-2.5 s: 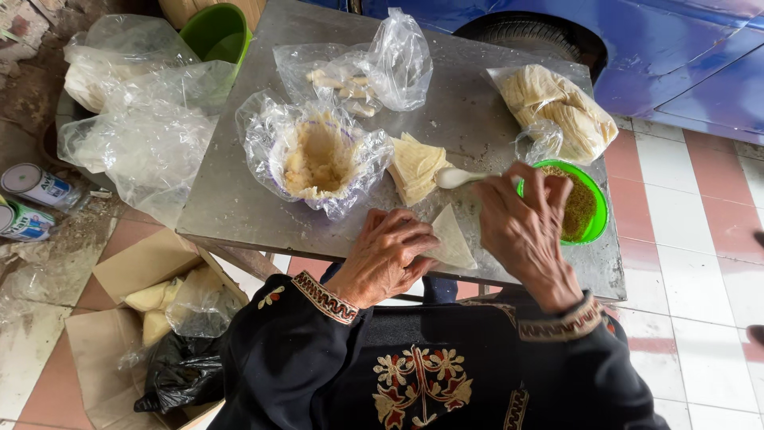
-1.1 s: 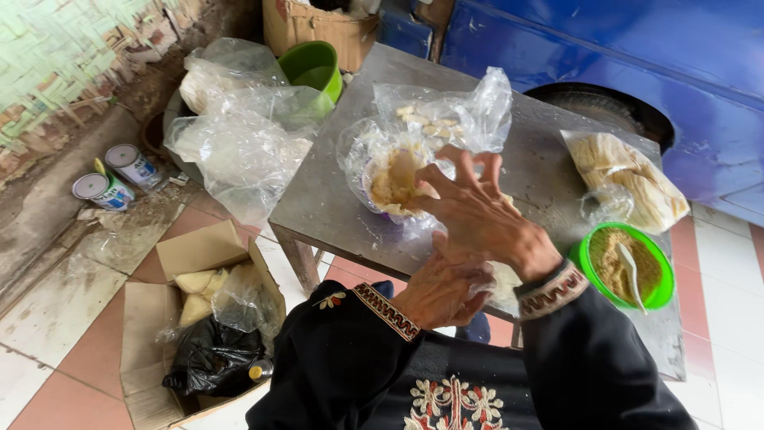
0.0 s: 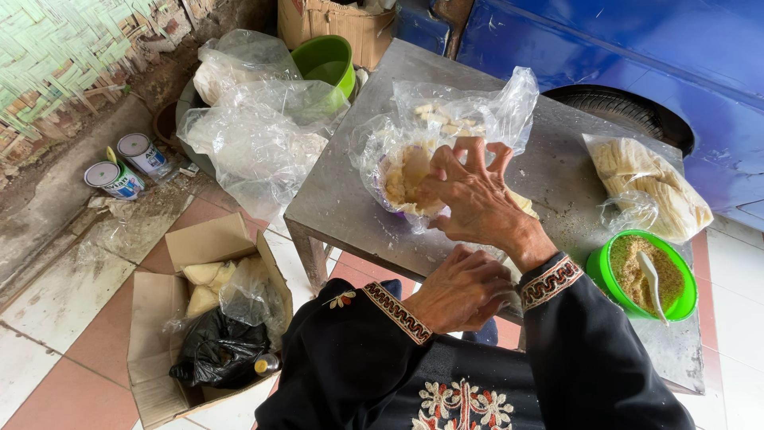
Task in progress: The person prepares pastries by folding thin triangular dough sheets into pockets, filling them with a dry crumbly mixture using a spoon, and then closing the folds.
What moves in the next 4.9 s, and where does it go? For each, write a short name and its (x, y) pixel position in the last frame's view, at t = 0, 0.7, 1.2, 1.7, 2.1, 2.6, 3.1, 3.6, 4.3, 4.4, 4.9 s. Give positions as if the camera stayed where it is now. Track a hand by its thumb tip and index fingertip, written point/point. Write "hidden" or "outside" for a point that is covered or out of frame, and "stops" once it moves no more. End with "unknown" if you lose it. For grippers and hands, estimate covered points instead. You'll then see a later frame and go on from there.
white plastic spoon: (651, 278) (651, 278) (651, 278) (651, 278) (651, 278) (651, 278) (651, 278) (640, 275) (679, 294) (680, 296) (549, 292)
left hand: (497, 306)/(509, 294) (391, 189)/(369, 163) (389, 207)/(357, 164) (484, 272)/(479, 253) (513, 319)/(506, 292) (510, 322)/(507, 293) (503, 315)/(499, 296) (489, 311)/(496, 291) (487, 300)/(492, 286) stops
right hand: (439, 223)/(423, 200) (433, 221)/(414, 207) (437, 239)/(438, 205) (540, 283)/(532, 258) (546, 295)/(535, 247) (543, 289)/(528, 249) (564, 310)/(555, 295) (658, 311)/(663, 292) (738, 310)/(716, 303) (738, 308)/(716, 301) (589, 287)/(578, 291)

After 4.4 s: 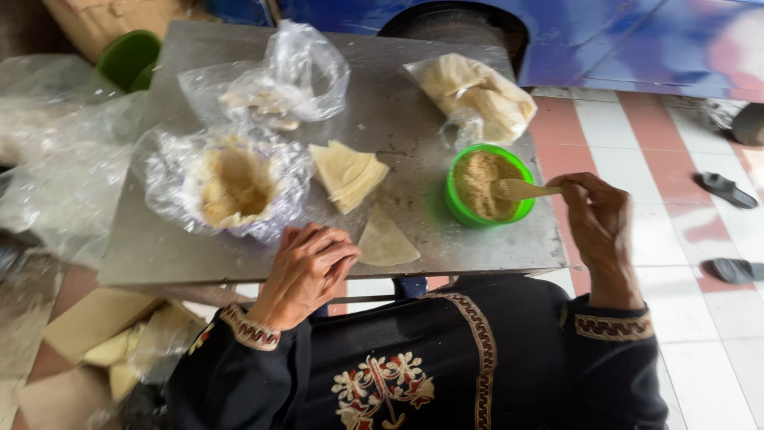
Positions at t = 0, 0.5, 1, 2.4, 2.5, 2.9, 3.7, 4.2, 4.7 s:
white plastic spoon: (528, 190) (408, 236) (393, 244) (483, 206) stops
left hand: (354, 263)/(355, 253) (352, 265)/(357, 256) (351, 263)/(360, 252) (373, 265)/(373, 253) (372, 266)/(372, 254) (366, 270)/(372, 254) (374, 252)/(372, 241) (373, 246)/(376, 234) (376, 240)/(371, 231)
right hand: (568, 184)/(553, 184) (436, 219)/(430, 225) (419, 257)/(412, 245) (406, 257)/(411, 248) (399, 261)/(402, 248) (400, 263)/(388, 252) (386, 271)/(385, 246) (392, 241)/(388, 231) (389, 240)/(398, 227)

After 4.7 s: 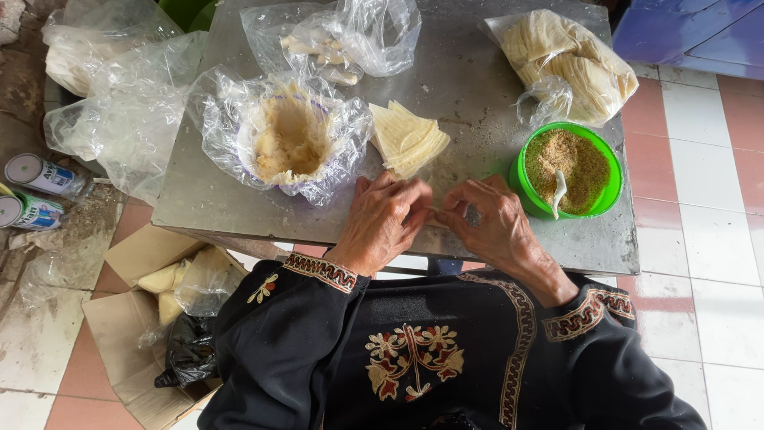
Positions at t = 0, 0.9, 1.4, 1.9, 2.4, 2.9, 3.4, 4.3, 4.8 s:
thin triangular dough sheet: (436, 210) (428, 205) (428, 201) (430, 198) (430, 197) (430, 192) (431, 180) (412, 183) hidden
left hand: (425, 216)/(421, 206) (418, 221)/(419, 213) (422, 224)/(420, 208) (415, 219)/(425, 194) (421, 214)/(422, 198) (408, 208)/(426, 194) (412, 208)/(415, 180) (402, 192)/(398, 167) (386, 202)/(377, 160)
right hand: (439, 217)/(451, 204) (433, 217)/(431, 204) (441, 214)/(432, 201) (438, 210)/(431, 198) (443, 206)/(436, 190) (444, 196)/(438, 181) (454, 195)/(434, 173) (413, 206)/(416, 182) (399, 6)/outside

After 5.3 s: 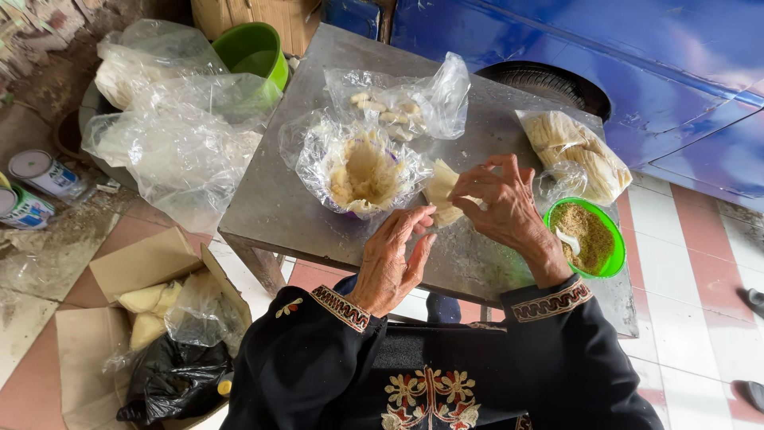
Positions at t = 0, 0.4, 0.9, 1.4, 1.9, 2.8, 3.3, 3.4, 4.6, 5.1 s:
thin triangular dough sheet: (444, 188) (465, 164) (450, 228) (457, 241) (452, 238) (451, 242) (455, 257) stops
left hand: (429, 238)/(432, 204) (450, 241)/(440, 195) (443, 237)/(441, 220) (450, 244)/(450, 228) (446, 245)/(435, 218) (432, 257)/(444, 250) (439, 275)/(443, 259) (441, 274)/(447, 256) (441, 276)/(443, 267) (441, 277)/(444, 268)
right hand: (456, 208)/(456, 199) (489, 168)/(480, 171) (486, 221)/(466, 217) (478, 245)/(468, 246) (482, 244)/(478, 240) (464, 255)/(475, 242) (390, 212)/(355, 192) (379, 207)/(351, 188) (487, 254)/(466, 225) (489, 262)/(464, 231)

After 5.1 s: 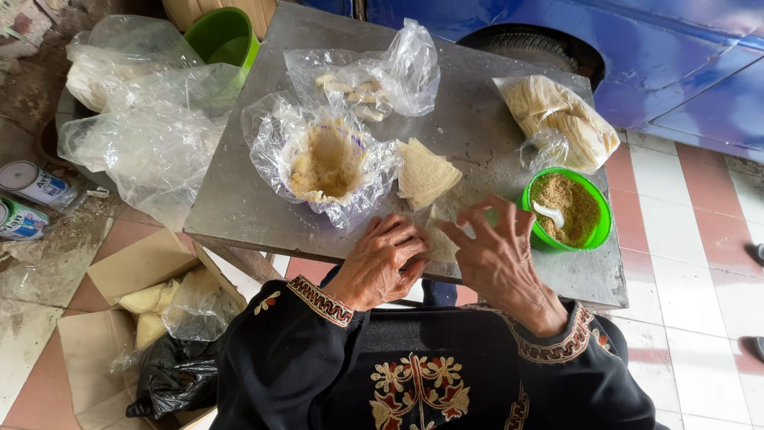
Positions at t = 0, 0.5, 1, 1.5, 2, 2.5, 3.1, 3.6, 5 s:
white plastic spoon: (550, 214) (550, 214) (550, 214) (568, 222) (590, 213) (588, 226) (472, 236) (556, 227) (565, 222)
left hand: (422, 263)/(424, 254) (421, 264)/(426, 253) (419, 265)/(423, 256) (417, 265)/(423, 249) (415, 264)/(418, 255) (418, 261)/(420, 255) (418, 265)/(425, 256) (415, 260)/(425, 251) (426, 260)/(437, 244)
right hand: (471, 244)/(442, 214) (470, 246)/(441, 221) (503, 256)/(489, 243) (548, 209)/(553, 205) (632, 202)/(614, 206) (634, 219)/(622, 223) (509, 225)/(498, 226) (608, 242)/(599, 228) (459, 256)/(464, 248)

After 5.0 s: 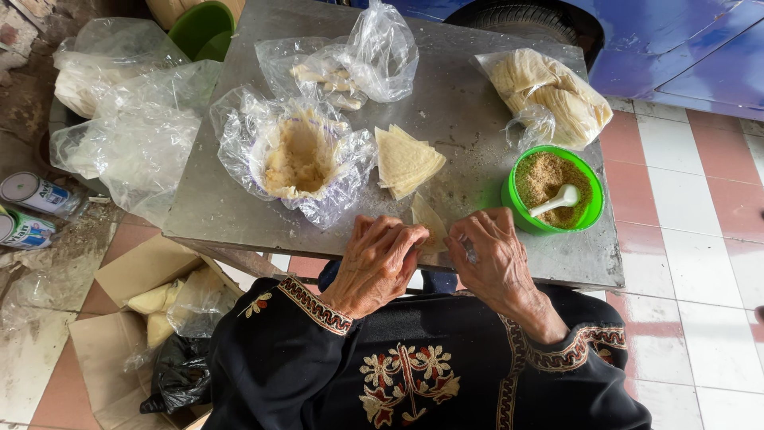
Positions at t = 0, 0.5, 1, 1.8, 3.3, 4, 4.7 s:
thin triangular dough sheet: (431, 229) (425, 228) (422, 223) (425, 221) (420, 216) (420, 208) (415, 210)
left hand: (415, 250)/(424, 233) (413, 258)/(418, 252) (414, 252)/(413, 241) (412, 231)/(413, 212) (416, 233)/(418, 225) (411, 230)/(415, 208) (412, 227)/(408, 213)
right hand: (450, 243)/(455, 234) (446, 242)/(436, 233) (433, 256)/(429, 232) (434, 221)/(434, 214) (425, 225)/(426, 216) (441, 233)/(423, 210) (426, 218)/(420, 207)

